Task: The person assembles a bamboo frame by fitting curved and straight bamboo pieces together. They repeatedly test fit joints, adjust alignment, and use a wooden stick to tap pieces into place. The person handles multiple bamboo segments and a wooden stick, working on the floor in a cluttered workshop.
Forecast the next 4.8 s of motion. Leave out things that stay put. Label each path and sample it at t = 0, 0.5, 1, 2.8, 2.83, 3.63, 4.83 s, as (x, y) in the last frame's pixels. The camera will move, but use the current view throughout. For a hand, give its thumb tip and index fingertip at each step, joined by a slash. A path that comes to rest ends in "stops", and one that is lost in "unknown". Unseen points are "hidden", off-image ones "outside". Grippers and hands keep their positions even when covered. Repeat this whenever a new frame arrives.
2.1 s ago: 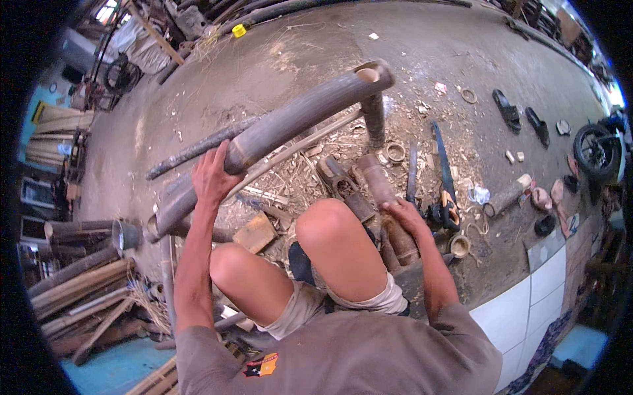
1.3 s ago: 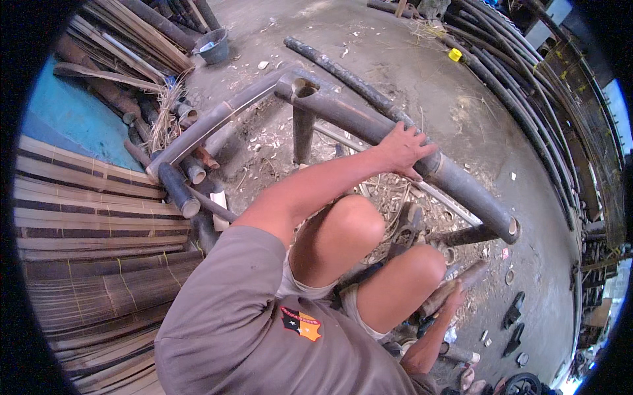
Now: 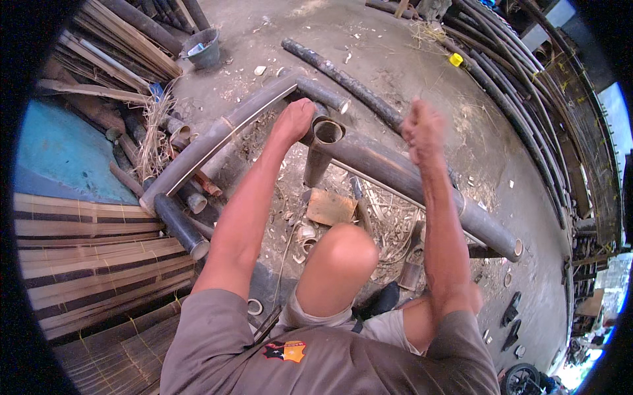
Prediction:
bamboo frame with two legs: (457, 205) (452, 211) (436, 205) (429, 204) (429, 205) (447, 215) (424, 197)
thick wooden mallet stick: hidden hidden hidden (413, 310) (413, 309) (557, 232) (472, 206)
left hand: (312, 103)/(311, 111) (304, 115)/(309, 119) (291, 118)/(298, 117) (400, 166)/(386, 161) (401, 166)/(386, 161) (410, 183)/(405, 167) (319, 118)/(320, 120)
right hand: (415, 102)/(415, 119) (384, 116)/(385, 133) (390, 136)/(392, 145) (397, 319)/(416, 323) (397, 321)/(416, 325) (536, 242)/(570, 238) (456, 225)/(489, 204)

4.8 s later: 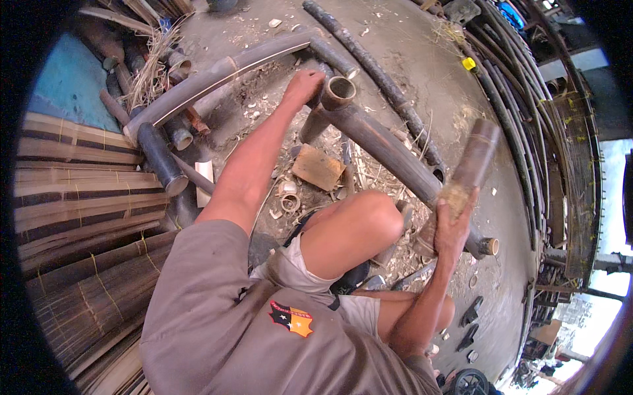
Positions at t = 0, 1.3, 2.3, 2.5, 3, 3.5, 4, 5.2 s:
bamboo frame with two legs: (411, 172) (433, 161) (399, 162) (392, 154) (408, 190) (424, 205) (411, 195) (423, 177)
thick wooden mallet stick: (460, 188) (459, 178) (507, 300) (456, 317) hidden hidden hidden hidden
left hand: (323, 74)/(322, 78) (345, 62)/(341, 64) (294, 64)/(298, 60) (289, 47)/(289, 48) (328, 99)/(321, 92) (334, 104)/(327, 101) (336, 88)/(327, 83) (367, 68)/(354, 64)
right hand: (442, 202)/(477, 190) (449, 183)/(477, 171) (493, 298)/(510, 302) (441, 308)/(452, 314) (364, 299)/(372, 300) (491, 256)/(503, 264) (476, 246)/(476, 246) (486, 229)/(484, 233)

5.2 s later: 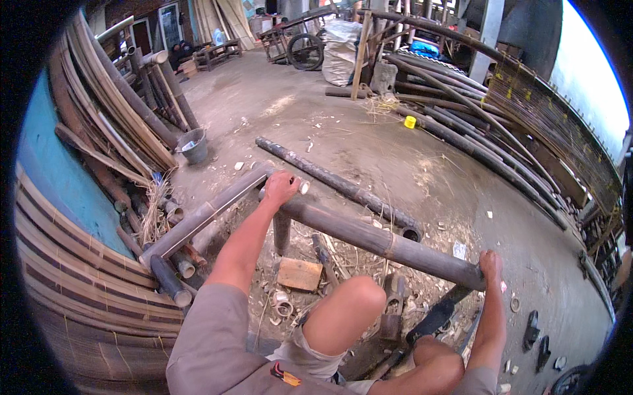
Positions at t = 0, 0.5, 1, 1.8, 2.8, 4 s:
bamboo frame with two legs: (388, 245) (389, 237) (387, 244) (384, 259) (350, 239) (367, 254)
thick wooden mallet stick: hidden hidden hidden hidden (410, 368) (451, 307)
left hand: (299, 180)/(291, 182) (305, 171)/(299, 174) (294, 176)/(289, 178) (287, 189)/(280, 187) (270, 198)/(262, 184) (333, 254)/(338, 227)
right hand: (485, 252)/(486, 257) (482, 245)/(484, 251) (482, 251)/(484, 255) (488, 273)/(489, 272) (467, 320)/(476, 321) (431, 328)/(463, 311)

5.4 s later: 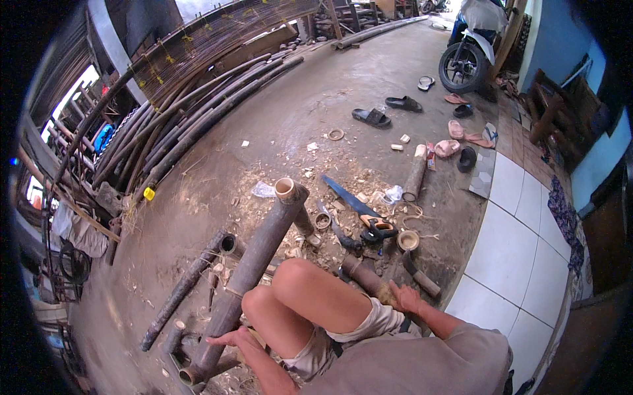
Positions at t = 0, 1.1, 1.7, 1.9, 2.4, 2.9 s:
bamboo frame with two legs: (234, 291) (263, 230) (393, 182) (433, 181) (476, 233) (484, 242)
left hand: (203, 338)/(212, 325) (169, 246)/(186, 214) (249, 192)/(256, 184) (216, 226)/(229, 217) (218, 255)/(226, 252) (210, 259)/(219, 255)
right hand: (388, 304)/(389, 281) (326, 315)/(314, 280) (397, 214)/(398, 158) (434, 200)/(441, 159) (474, 238)/(476, 232) (484, 241)/(483, 239)

